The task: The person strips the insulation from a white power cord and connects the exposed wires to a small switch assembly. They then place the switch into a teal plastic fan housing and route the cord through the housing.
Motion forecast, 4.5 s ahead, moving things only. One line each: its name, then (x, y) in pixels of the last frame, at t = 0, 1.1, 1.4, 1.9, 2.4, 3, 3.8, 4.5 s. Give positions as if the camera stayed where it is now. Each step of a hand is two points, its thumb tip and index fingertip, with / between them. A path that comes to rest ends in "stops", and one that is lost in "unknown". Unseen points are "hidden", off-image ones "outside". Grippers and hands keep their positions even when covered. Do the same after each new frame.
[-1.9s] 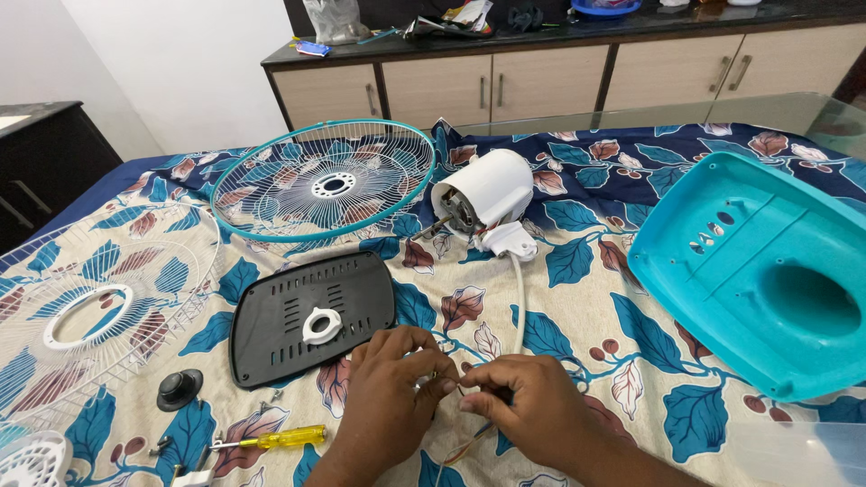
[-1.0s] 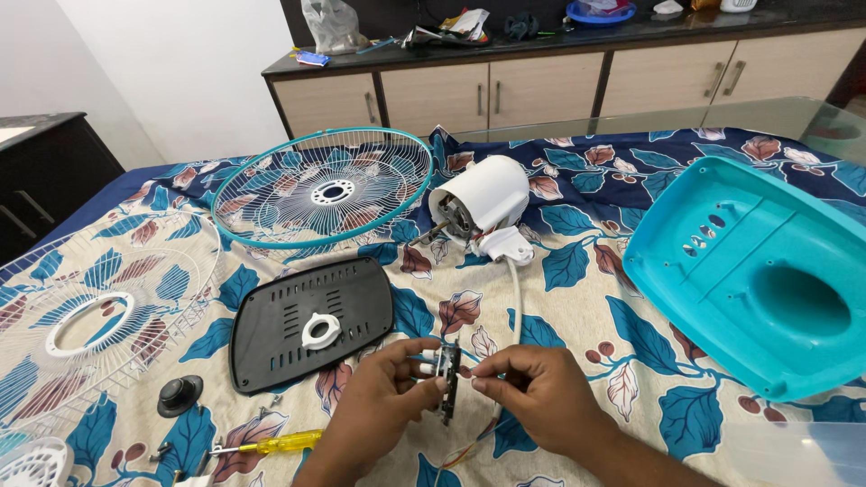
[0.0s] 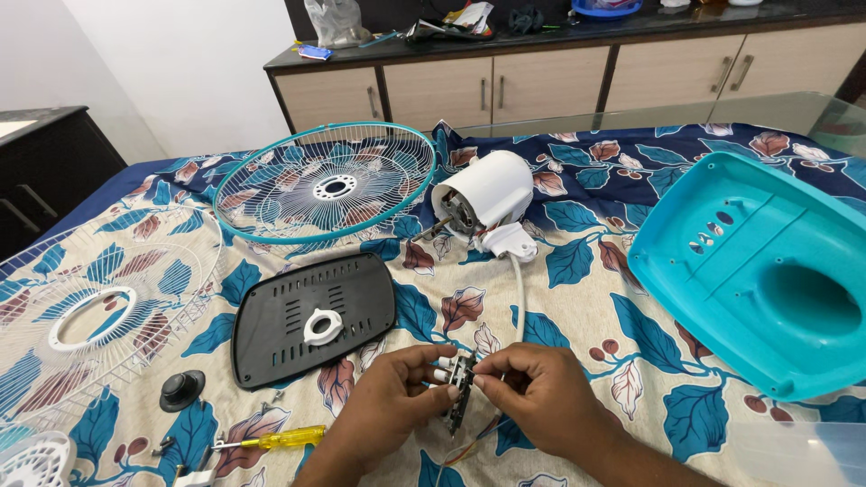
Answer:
small push-button switch assembly: (457, 387) (460, 394) (459, 400) (459, 401) (457, 393) (463, 394) (436, 366) (429, 370)
left hand: (457, 396)/(461, 358) (461, 401)/(462, 363) (461, 411)/(466, 365) (463, 410)/(465, 368) (460, 404)/(456, 358) (465, 409)/(466, 362) (438, 370)/(432, 337) (427, 376)/(419, 331)
right hand: (482, 383)/(481, 376) (480, 387)/(478, 378) (482, 397)/(469, 376) (479, 402)/(479, 402) (480, 394)/(483, 381) (478, 389)/(495, 359) (507, 348)/(503, 335) (508, 455)/(477, 417)

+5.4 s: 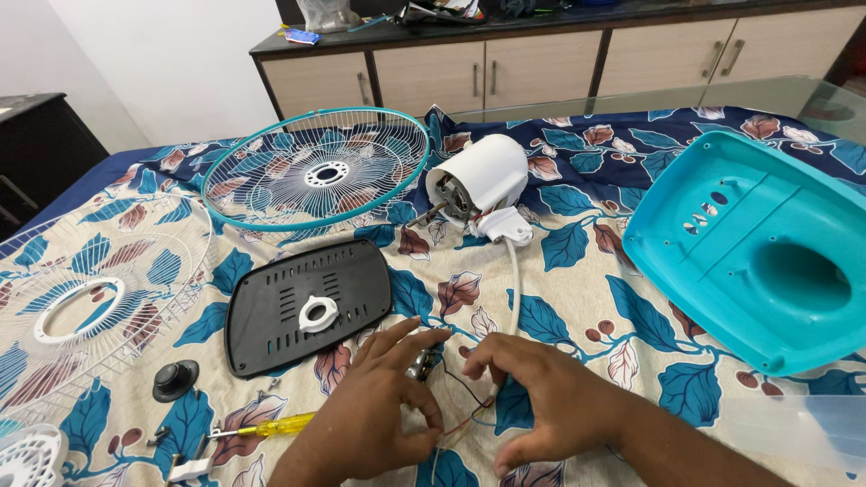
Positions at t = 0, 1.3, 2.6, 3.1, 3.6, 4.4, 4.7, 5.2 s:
white power cord with exposed wires: (514, 321) (514, 316) (525, 312) (532, 303) (530, 304) (528, 311) stops
left hand: (430, 442)/(430, 435) (459, 389)/(447, 378) (451, 368)/(447, 358) (453, 392)/(453, 350) (439, 435)/(445, 417) (456, 384)/(461, 357) (457, 385)/(459, 366) (454, 369)/(453, 360)
right hand: (500, 473)/(474, 376) (477, 390)/(464, 356) (484, 367)/(478, 337) (490, 363)/(485, 319) (495, 364)/(486, 338) (464, 388)/(477, 366) (465, 391)/(481, 366) (462, 386)/(470, 375)

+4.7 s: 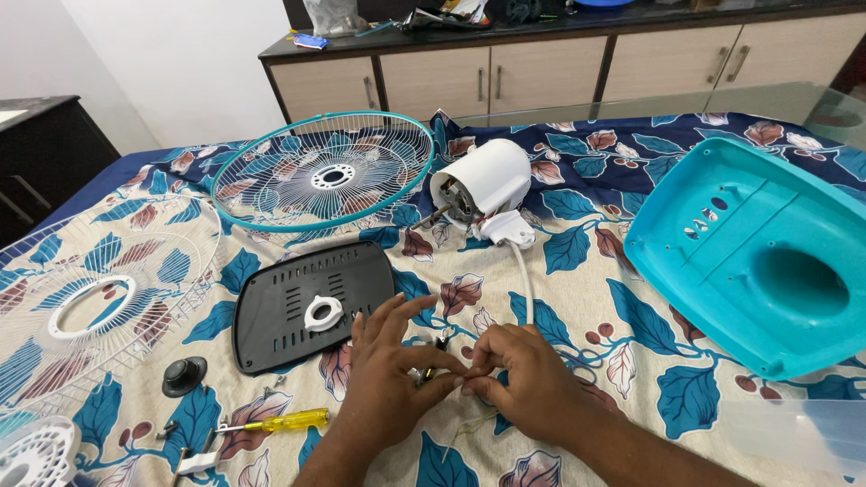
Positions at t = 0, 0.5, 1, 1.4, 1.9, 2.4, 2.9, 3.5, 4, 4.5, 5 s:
small push-button switch assembly: (428, 371) (428, 371) (428, 371) (428, 371) (430, 352) (442, 358) (446, 362) (448, 359) (443, 357) (447, 358) (450, 361)
left hand: (458, 385)/(459, 366) (455, 368)/(454, 360) (450, 371)/(446, 369) (430, 383)/(418, 310) (429, 376)/(416, 332) (426, 370)/(431, 343) (430, 372)/(434, 347) (431, 375)/(432, 343) (436, 379)/(430, 342) (437, 374)/(435, 346) (444, 376)/(437, 349)
right hand: (465, 390)/(481, 366) (463, 386)/(470, 375) (464, 390)/(464, 380) (472, 382)/(463, 367) (470, 387)/(466, 374) (472, 378)/(466, 363) (471, 375)/(469, 366) (475, 378)/(471, 367) (475, 377)/(473, 367) (475, 370)/(478, 360) (476, 369)/(481, 363)

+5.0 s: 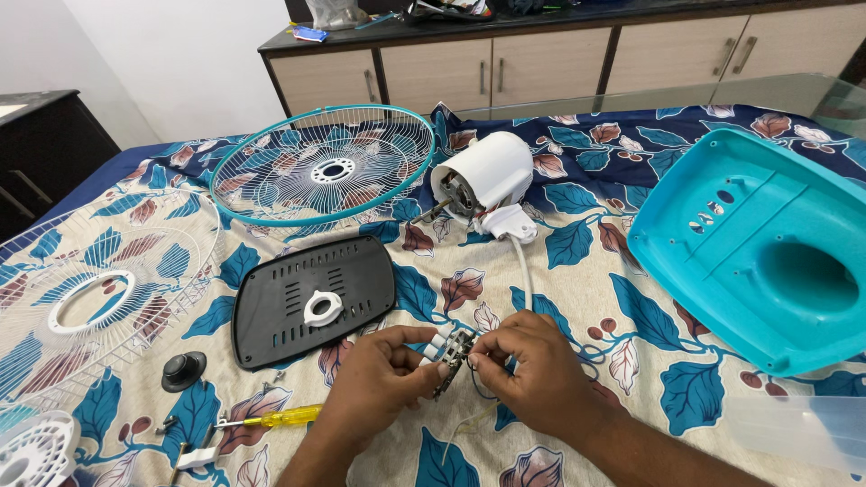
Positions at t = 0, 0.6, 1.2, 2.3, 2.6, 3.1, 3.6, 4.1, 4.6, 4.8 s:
small push-button switch assembly: (451, 354) (431, 345) (443, 339) (443, 339) (443, 339) (429, 354) (432, 352) (439, 354) stops
left hand: (444, 369)/(438, 343) (424, 366)/(415, 328) (445, 353)/(440, 353) (440, 341)/(437, 362) (461, 368)/(449, 358) (433, 339)/(417, 344) (430, 367)/(412, 326) (463, 357)/(463, 350) (465, 366)/(462, 365) (463, 369)/(457, 368)
right hand: (476, 363)/(481, 356) (472, 365)/(476, 358) (464, 375)/(462, 365) (466, 376)/(466, 362) (468, 374)/(470, 361) (471, 369)/(467, 356) (472, 364)/(473, 356) (475, 354)/(471, 351) (471, 367)/(475, 346) (482, 361)/(471, 341)

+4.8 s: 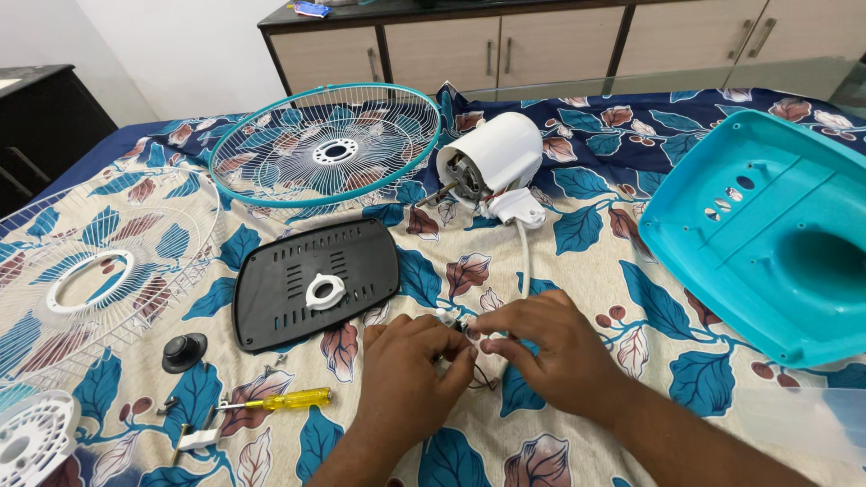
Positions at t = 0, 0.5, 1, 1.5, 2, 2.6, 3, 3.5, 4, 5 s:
left hand: (469, 357)/(464, 356) (476, 364)/(468, 362) (472, 357)/(470, 355) (480, 360)/(473, 352) (481, 365)/(479, 356) (480, 362)/(476, 355) (473, 351)/(473, 349) (466, 349)/(474, 345) (446, 347)/(434, 320) (452, 342)/(450, 334)
right hand: (490, 349)/(479, 328) (483, 366)/(488, 352) (494, 326)/(498, 343) (485, 355)/(486, 348) (486, 328)/(507, 351) (481, 343)/(501, 352) (507, 329)/(505, 340) (475, 353)/(492, 350) (487, 351)/(490, 335) (486, 356)/(482, 342)

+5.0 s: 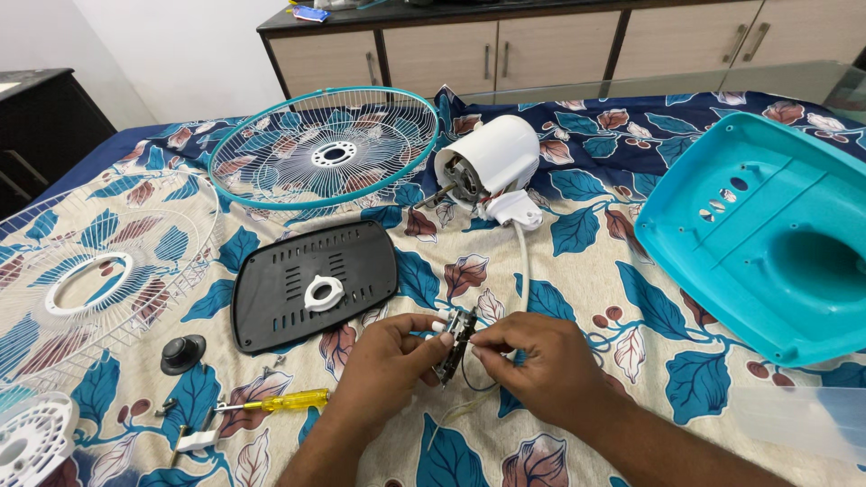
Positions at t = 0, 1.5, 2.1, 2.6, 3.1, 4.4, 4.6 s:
left hand: (447, 343)/(446, 335) (463, 354)/(440, 334) (464, 356)/(439, 336) (462, 364)/(447, 340) (460, 356)/(451, 340) (452, 357)/(429, 325) (451, 352)/(429, 312)
right hand: (482, 357)/(477, 342) (478, 357)/(485, 349) (472, 353)/(478, 343) (471, 363)/(465, 335) (480, 355)/(480, 352) (482, 365)/(492, 356) (455, 424)/(449, 402)

